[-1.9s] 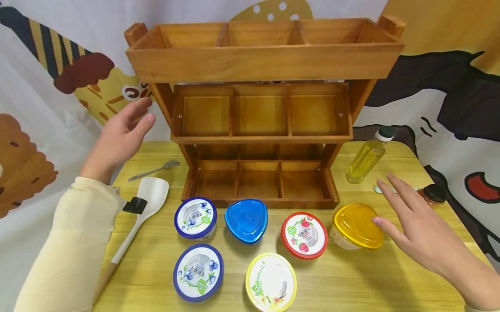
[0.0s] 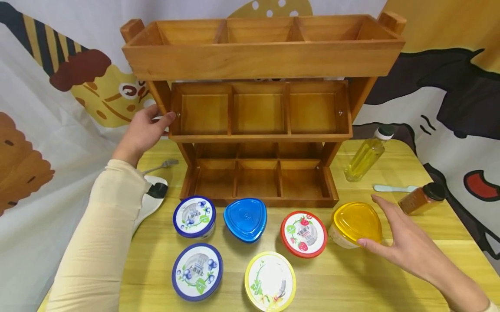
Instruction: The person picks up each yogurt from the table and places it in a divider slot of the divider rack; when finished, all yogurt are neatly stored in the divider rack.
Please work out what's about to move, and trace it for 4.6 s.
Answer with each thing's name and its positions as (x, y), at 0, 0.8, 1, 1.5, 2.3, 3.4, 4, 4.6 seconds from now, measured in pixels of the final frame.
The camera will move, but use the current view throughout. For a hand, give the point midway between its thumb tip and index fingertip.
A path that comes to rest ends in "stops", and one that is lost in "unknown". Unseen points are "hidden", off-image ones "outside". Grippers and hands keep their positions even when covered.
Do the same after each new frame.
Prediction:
yogurt cup with yellow triangular lid: (356, 226) (355, 225) (356, 226) (356, 226) (356, 226) (359, 222) (354, 188) (326, 173)
right hand: (368, 217) (362, 219) (362, 219) (362, 219) (362, 220) (367, 215) (364, 185) (333, 168)

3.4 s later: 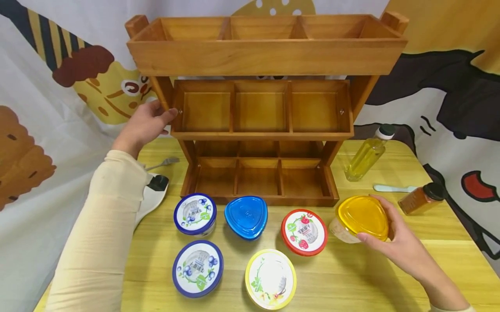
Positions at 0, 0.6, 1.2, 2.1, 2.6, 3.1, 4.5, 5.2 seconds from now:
yogurt cup with yellow triangular lid: (360, 220) (355, 187) (327, 173) (309, 175) stops
right hand: (368, 214) (365, 183) (335, 167) (314, 167) (314, 167) (325, 165) (335, 199) (316, 227)

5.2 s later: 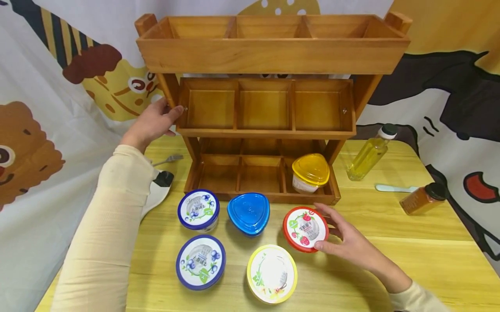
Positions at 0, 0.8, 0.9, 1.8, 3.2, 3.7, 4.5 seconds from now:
strawberry yogurt cup with red-rimmed lid: (305, 229) (305, 229) (306, 229) (305, 230) (303, 185) (290, 171) (268, 165)
right hand: (317, 224) (313, 229) (312, 229) (311, 230) (312, 185) (298, 169) (274, 162)

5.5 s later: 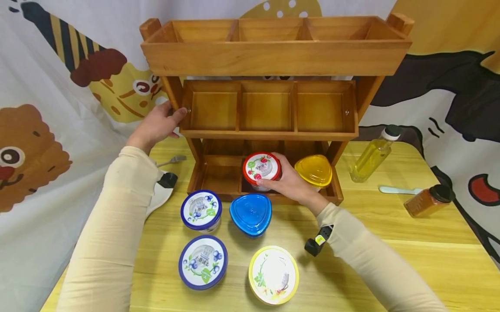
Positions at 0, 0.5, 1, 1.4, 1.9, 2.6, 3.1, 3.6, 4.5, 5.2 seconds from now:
right hand: (266, 167) (263, 170) (266, 168) (266, 162) (269, 161) (259, 185) (255, 202) (251, 208) (248, 213) (248, 212)

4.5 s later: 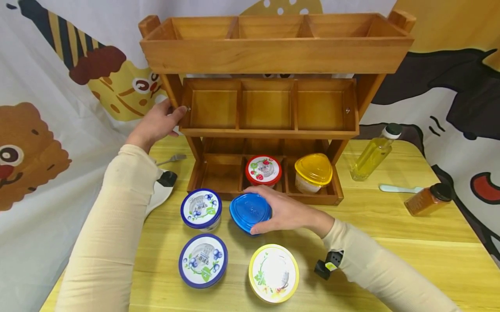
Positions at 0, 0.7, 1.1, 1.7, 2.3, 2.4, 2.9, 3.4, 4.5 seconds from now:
yogurt cup with blue triangular lid: (251, 213) (250, 213) (252, 209) (251, 196) (239, 177) (236, 173) (226, 164) (218, 162) (212, 165)
right hand: (248, 212) (248, 211) (249, 205) (249, 192) (237, 171) (234, 168) (223, 158) (215, 155) (209, 158)

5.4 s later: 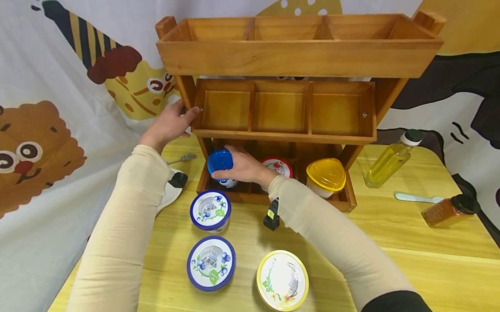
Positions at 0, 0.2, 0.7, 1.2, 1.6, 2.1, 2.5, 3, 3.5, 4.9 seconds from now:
right hand: (220, 159) (220, 158) (228, 154) (239, 165) (254, 181) (276, 208) (292, 233) (296, 255) (297, 266) (290, 279)

